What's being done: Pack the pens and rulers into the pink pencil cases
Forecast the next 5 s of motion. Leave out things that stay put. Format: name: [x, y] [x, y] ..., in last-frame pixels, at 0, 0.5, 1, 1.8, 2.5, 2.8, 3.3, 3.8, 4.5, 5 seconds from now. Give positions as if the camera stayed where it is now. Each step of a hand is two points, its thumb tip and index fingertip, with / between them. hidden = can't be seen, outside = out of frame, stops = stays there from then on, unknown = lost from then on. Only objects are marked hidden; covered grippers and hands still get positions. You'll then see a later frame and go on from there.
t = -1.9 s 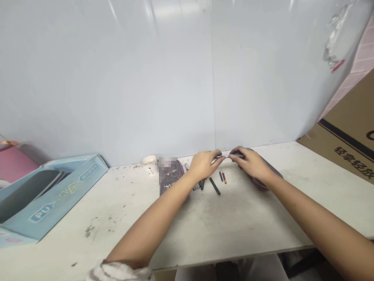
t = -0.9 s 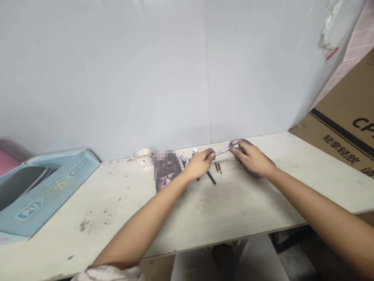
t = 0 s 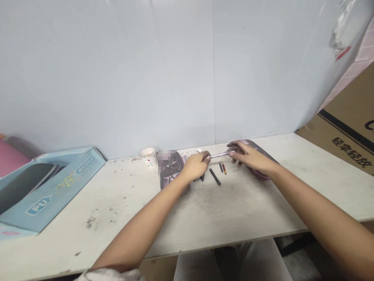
pink hard-shell pencil case: [171, 169] [171, 169] [171, 169] [171, 169] [171, 169] [171, 169] [171, 169] [171, 169] [174, 175] [189, 166]
pink hard-shell pencil case: [259, 155] [259, 155] [259, 155] [259, 155] [259, 155] [259, 155] [259, 155] [259, 155] [216, 162] [220, 159]
lilac pen: [219, 155] [218, 154] [217, 155] [230, 162] [232, 161] [227, 161] [227, 160] [216, 165] [202, 170] [202, 170]
left hand: [210, 158]/[211, 161] [208, 158]/[209, 162] [206, 158]/[207, 161] [228, 162]/[226, 169] [227, 166]/[225, 172] [221, 163]/[221, 166] [217, 161]/[219, 161] [209, 162]/[218, 154] [176, 163]/[164, 166] [185, 153]/[183, 150]
right hand: [229, 153]/[227, 152] [228, 153]/[226, 152] [226, 149]/[227, 156] [238, 159]/[233, 159] [243, 157]/[237, 157] [236, 160]/[239, 166] [237, 160]/[236, 161] [234, 159]/[236, 164] [217, 165]/[220, 158] [226, 150]/[224, 145]

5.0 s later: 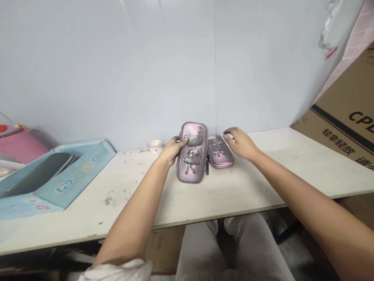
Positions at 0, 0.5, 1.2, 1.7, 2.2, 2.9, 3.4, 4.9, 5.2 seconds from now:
pink hard-shell pencil case: [192, 152] [215, 187] [205, 138] [253, 146] [279, 152] [296, 117] [250, 135] [242, 133] [233, 131]
bunch of rulers and pens: hidden hidden hidden hidden [304, 148] [312, 116] [248, 141] hidden [285, 147]
left hand: [190, 140]/[187, 139] [222, 179]/[225, 165] [187, 133]/[190, 128] [246, 129]/[247, 134] [256, 137]/[253, 138] [294, 118]/[285, 109] [249, 138]/[247, 135] [229, 131]/[233, 131] unknown
right hand: [225, 137]/[223, 134] [233, 166]/[228, 166] [224, 172]/[222, 173] [263, 146]/[256, 133] [297, 155]/[293, 146] [306, 122]/[302, 105] [250, 140]/[247, 129] [250, 148]/[245, 153] [253, 154]/[254, 163]

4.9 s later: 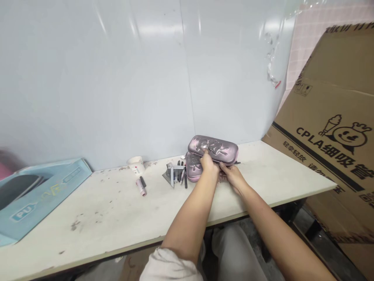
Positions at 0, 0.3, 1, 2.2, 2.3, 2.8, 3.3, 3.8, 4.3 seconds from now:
pink hard-shell pencil case: [213, 149] [204, 148] [248, 149] [241, 151] stops
pale pink pen: hidden hidden hidden hidden hidden [218, 148] [218, 152] [226, 159] [238, 152]
bunch of rulers and pens: hidden [226, 160] [226, 160] [213, 162] [213, 162] [216, 157] [214, 161] [215, 168] [215, 168]
right hand: [220, 162]/[218, 167] [223, 168]/[226, 175] [259, 142]/[260, 136] [218, 167]/[220, 163] [218, 167]/[221, 164] [224, 157]/[225, 159] [216, 171]/[220, 170] [231, 161]/[233, 162] [245, 148]/[248, 158]

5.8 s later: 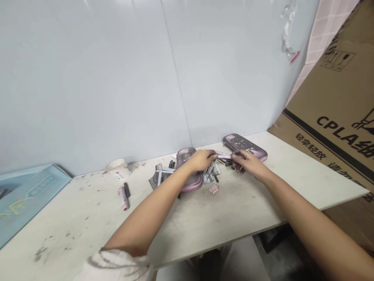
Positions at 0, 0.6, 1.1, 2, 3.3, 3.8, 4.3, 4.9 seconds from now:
pink hard-shell pencil case: [188, 165] [188, 165] [188, 165] [189, 169] [205, 165] [178, 165] [177, 156] [176, 163]
pale pink pen: [224, 157] [223, 154] [235, 158] [223, 165] [223, 165] [223, 165] hidden hidden
pink eraser: [214, 189] [214, 189] [214, 189] [213, 190] hidden [224, 191] stops
left hand: [217, 157]/[215, 161] [210, 155]/[213, 154] [227, 160]/[227, 163] [206, 161]/[203, 156] [202, 165]/[192, 159] [172, 165]/[167, 162] [172, 172]/[166, 160] [172, 177]/[174, 164]
right hand: [232, 157]/[231, 156] [241, 162]/[233, 161] [246, 156]/[246, 162] [215, 193]/[213, 182] [217, 174]/[216, 165] [190, 180]/[189, 170] [201, 166]/[200, 161] [199, 170]/[202, 166]

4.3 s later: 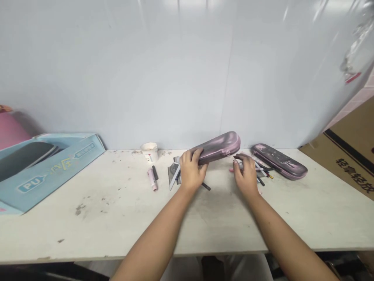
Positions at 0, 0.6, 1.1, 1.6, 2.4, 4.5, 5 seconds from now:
pink hard-shell pencil case: [212, 148] [211, 156] [209, 157] [229, 151] [203, 146] [236, 170] [231, 172]
thick pink marker: [153, 180] [153, 180] [153, 180] [153, 180] [153, 180] [153, 180] [165, 179]
left hand: [207, 162]/[203, 149] [204, 167]/[208, 155] [202, 167]/[206, 154] [213, 162]/[209, 151] [204, 155]/[203, 156] [217, 177]/[214, 166] [165, 165]/[158, 159]

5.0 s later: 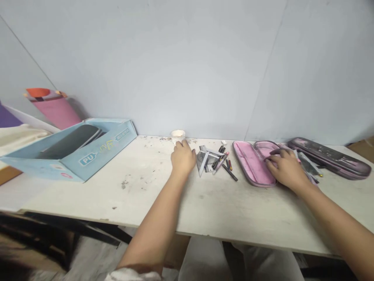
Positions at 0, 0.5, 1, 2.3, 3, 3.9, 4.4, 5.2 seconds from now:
pink hard-shell pencil case: [261, 162] [270, 163] stops
thick pink marker: [197, 163] [211, 164] [227, 164] [163, 155] [168, 150] hidden hidden hidden
short black pen: [191, 157] [191, 157] [191, 157] [191, 157] [189, 155] [227, 154] hidden hidden
left hand: [195, 150]/[187, 144] [198, 166]/[192, 156] [227, 159]/[230, 162] [150, 149]/[154, 148] [154, 141]/[162, 141] [218, 162]/[220, 160] unknown
right hand: [267, 161]/[266, 160] [218, 165]/[215, 164] [226, 155]/[221, 156] [191, 169]/[190, 167] [189, 158]/[187, 155] [235, 152]/[235, 152] [207, 160]/[204, 155] [214, 162]/[211, 158]

